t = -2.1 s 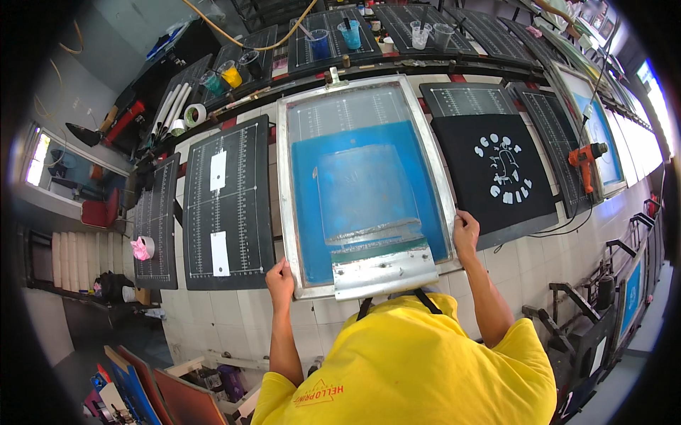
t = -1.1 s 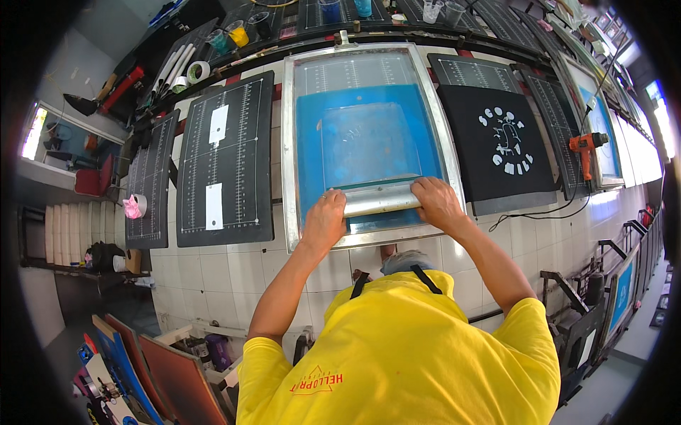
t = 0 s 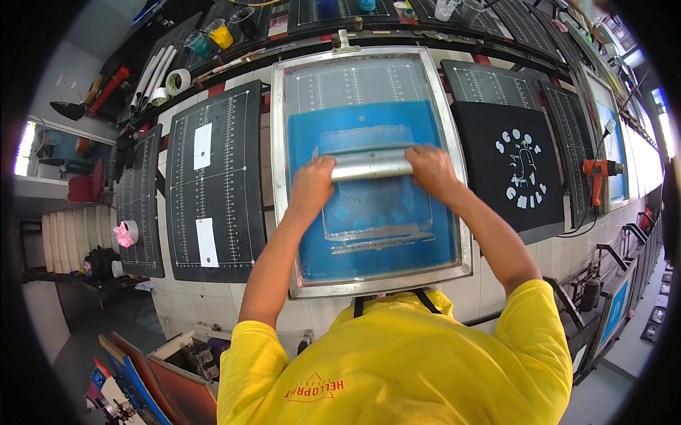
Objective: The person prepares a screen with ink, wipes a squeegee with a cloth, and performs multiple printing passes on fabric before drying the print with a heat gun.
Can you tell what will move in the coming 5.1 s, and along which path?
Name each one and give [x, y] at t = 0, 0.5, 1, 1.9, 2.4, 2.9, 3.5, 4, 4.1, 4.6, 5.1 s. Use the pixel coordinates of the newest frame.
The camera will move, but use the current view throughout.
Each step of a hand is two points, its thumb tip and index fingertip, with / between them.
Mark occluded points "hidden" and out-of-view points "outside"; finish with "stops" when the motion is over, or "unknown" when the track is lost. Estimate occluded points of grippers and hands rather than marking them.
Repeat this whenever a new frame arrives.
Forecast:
metal squeegee with green blade: [369, 165] [373, 189] [378, 229] [376, 228] [369, 186] [356, 142] [366, 118] [379, 130] [378, 115] [365, 119] [359, 123]
left hand: [324, 178]/[331, 164] [320, 206]/[333, 189] [329, 246]/[339, 229] [327, 243]/[335, 231] [321, 198]/[330, 183] [313, 155]/[320, 143] [376, 297]/[384, 306] [382, 281]/[397, 290] [384, 282]/[396, 295] [386, 286]/[389, 303] [385, 286]/[387, 304]
right hand: [419, 165]/[415, 161] [425, 194]/[420, 187] [424, 230]/[420, 223] [426, 230]/[423, 225] [417, 184]/[414, 181] [393, 143]/[387, 129] [411, 130]/[407, 113] [421, 143]/[418, 129] [420, 132]/[417, 118] [403, 127]/[398, 114] [398, 134]/[393, 120]

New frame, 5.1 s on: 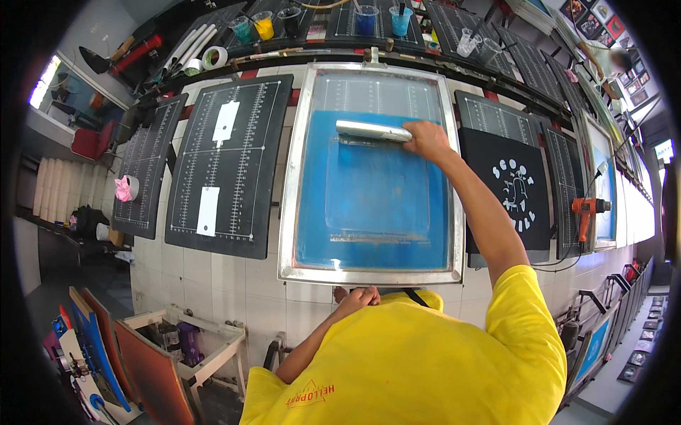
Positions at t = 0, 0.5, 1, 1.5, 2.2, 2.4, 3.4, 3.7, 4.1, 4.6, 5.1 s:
metal squeegee with green blade: [376, 132] [372, 229] [372, 225] [375, 227] [381, 226] [381, 178] [377, 248] [378, 189] [379, 146] [376, 253] [374, 266]
left hand: [374, 285]/[373, 305] [375, 283]/[372, 304] [372, 281]/[373, 297] [355, 240]/[351, 219] [337, 228]/[345, 214] [337, 182]/[346, 168] [331, 252]/[342, 236] [334, 192]/[344, 175] [335, 147]/[345, 139] [327, 261]/[340, 244] [336, 289]/[341, 262]
right hand: [409, 146]/[406, 133] [406, 237]/[404, 226] [406, 234]/[407, 228] [407, 234]/[405, 224] [425, 232]/[421, 221] [425, 184]/[422, 180] [423, 253]/[419, 243] [423, 195]/[420, 189] [420, 153]/[417, 146] [420, 263]/[418, 253] [399, 290]/[412, 265]

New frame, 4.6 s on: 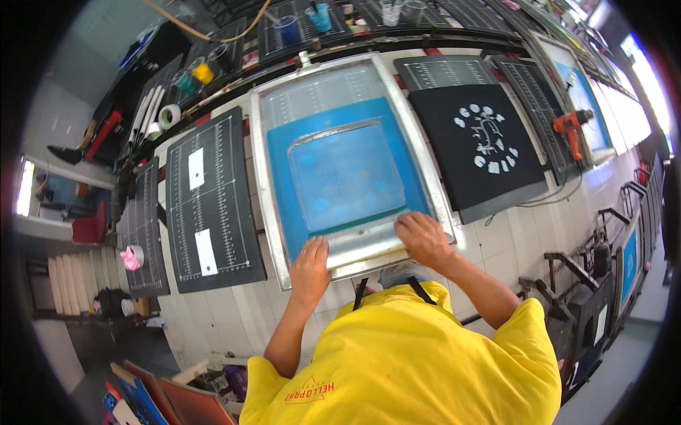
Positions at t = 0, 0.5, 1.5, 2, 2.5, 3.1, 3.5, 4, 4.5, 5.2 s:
aluminium screen printing frame with blue mesh: [345, 165] [345, 165] [341, 160] [342, 161] [382, 142] [490, 135] [490, 137] [487, 133] [476, 132] [478, 130]
metal squeegee with green blade: [362, 240] [366, 253] [368, 253] [368, 253] [421, 241] [521, 217] [519, 216] [514, 208] [507, 205] [509, 203]
left hand: [319, 263]/[324, 243] [337, 286]/[332, 259] [264, 245]/[268, 258] [260, 239]/[267, 246] [295, 239]/[300, 239] [443, 204]/[438, 205] [442, 206]/[438, 206] [433, 199]/[430, 204] [426, 195]/[424, 200] [428, 193]/[424, 201]
right hand: [407, 235]/[401, 227] [397, 269]/[400, 240] [440, 193]/[438, 192] [438, 187]/[434, 189] [482, 171]/[477, 171] [552, 168]/[549, 168] [549, 168]/[544, 169] [544, 160]/[540, 164] [539, 157]/[534, 159] [538, 156]/[535, 161]

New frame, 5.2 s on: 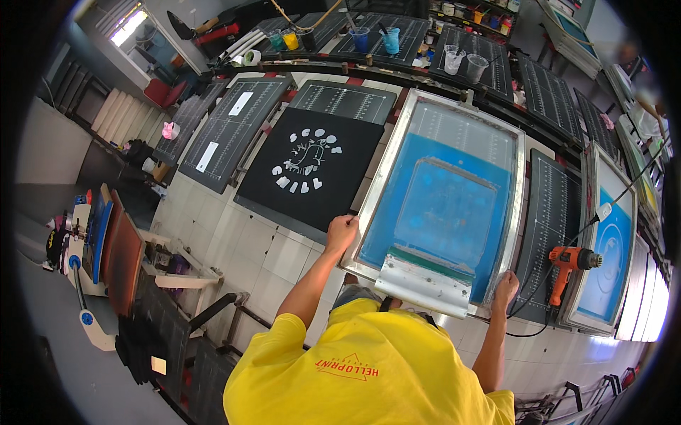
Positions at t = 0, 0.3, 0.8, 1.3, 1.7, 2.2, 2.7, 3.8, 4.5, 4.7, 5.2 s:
metal squeegee with green blade: [426, 284] [426, 284] [426, 278] [429, 257] [462, 173] [459, 163] [430, 250] [428, 252] [438, 252] [437, 255] [449, 200]
left hand: [357, 218]/[354, 223] [359, 215]/[355, 223] [377, 282]/[374, 297] [413, 296]/[416, 306] [413, 299]/[404, 314] [411, 302]/[402, 317] [411, 299]/[403, 313] [411, 297]/[412, 309] [399, 250]/[408, 242] [397, 248]/[406, 240] [415, 190]/[422, 184]
right hand: [510, 272]/[506, 274] [511, 269]/[510, 270] [440, 310]/[442, 282] [452, 277]/[456, 264] [480, 195]/[484, 183] [479, 180]/[481, 170] [456, 260]/[459, 247] [450, 272]/[454, 260] [469, 275]/[471, 264] [467, 276]/[470, 268] [483, 218]/[483, 213]

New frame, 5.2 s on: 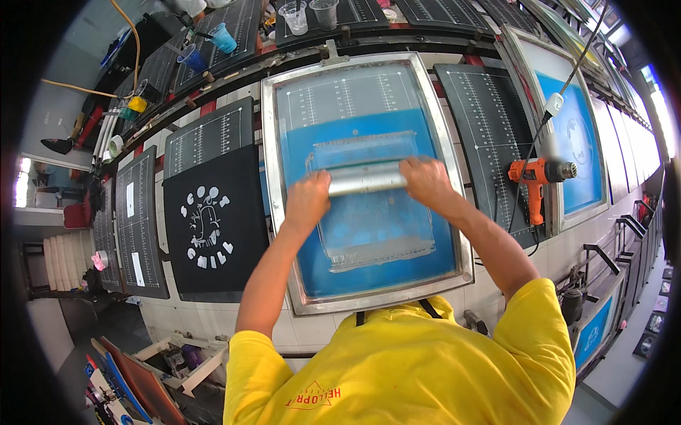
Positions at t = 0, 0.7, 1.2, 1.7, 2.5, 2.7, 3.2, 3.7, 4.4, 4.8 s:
metal squeegee with green blade: [365, 177] [381, 259] [372, 218] [359, 154] [375, 239] [367, 199] [359, 154] [384, 280] stops
left hand: [320, 194]/[324, 184] [334, 269]/[339, 259] [327, 226]/[331, 218] [311, 172]/[318, 162] [329, 249]/[334, 240] [320, 208]/[326, 199] [309, 172]/[313, 166] [339, 287]/[343, 277] [307, 282]/[293, 267] [284, 269]/[284, 268]
right hand: [412, 179]/[410, 174] [428, 254]/[425, 248] [419, 217]/[417, 213] [406, 156]/[403, 149] [422, 237]/[419, 233] [414, 195]/[412, 191] [405, 155]/[402, 147] [427, 273]/[424, 266] [464, 242]/[472, 228] [470, 221]/[468, 217]

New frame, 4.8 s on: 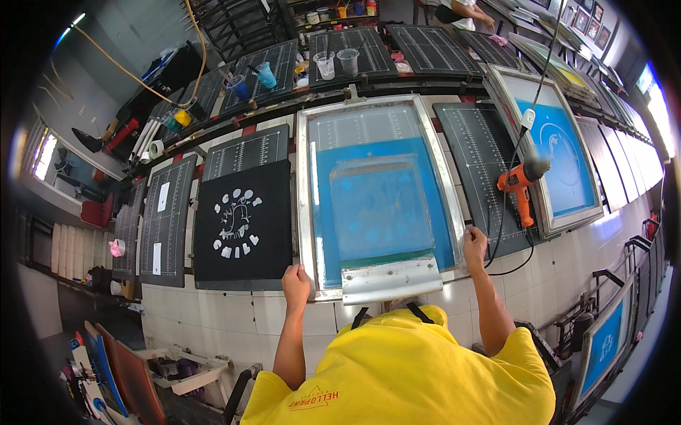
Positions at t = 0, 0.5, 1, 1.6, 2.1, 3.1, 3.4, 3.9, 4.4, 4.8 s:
aluminium screen printing frame with blue mesh: [376, 194] [377, 193] [376, 192] [375, 191] [375, 190] [376, 194] [378, 193] [375, 191] [363, 187] [283, 197]
metal squeegee with green blade: [390, 278] [390, 277] [381, 263] [383, 250] [368, 156] [398, 270] [395, 273] [396, 270] [388, 280] [306, 277]
left hand: [301, 266]/[302, 268] [325, 293]/[329, 299] [391, 293]/[398, 304] [391, 295]/[393, 311] [391, 296]/[392, 312] [389, 295]/[389, 311] [388, 293]/[389, 309] [388, 295]/[389, 310] [376, 306]/[379, 315] [293, 302]/[300, 314]
right hand: [468, 231]/[466, 229] [432, 270]/[429, 252] [416, 266]/[411, 260] [417, 247]/[412, 237] [397, 161]/[392, 148] [420, 284]/[415, 269] [427, 278]/[428, 257] [468, 226]/[464, 235] [466, 231]/[463, 239] [379, 233]/[378, 235]

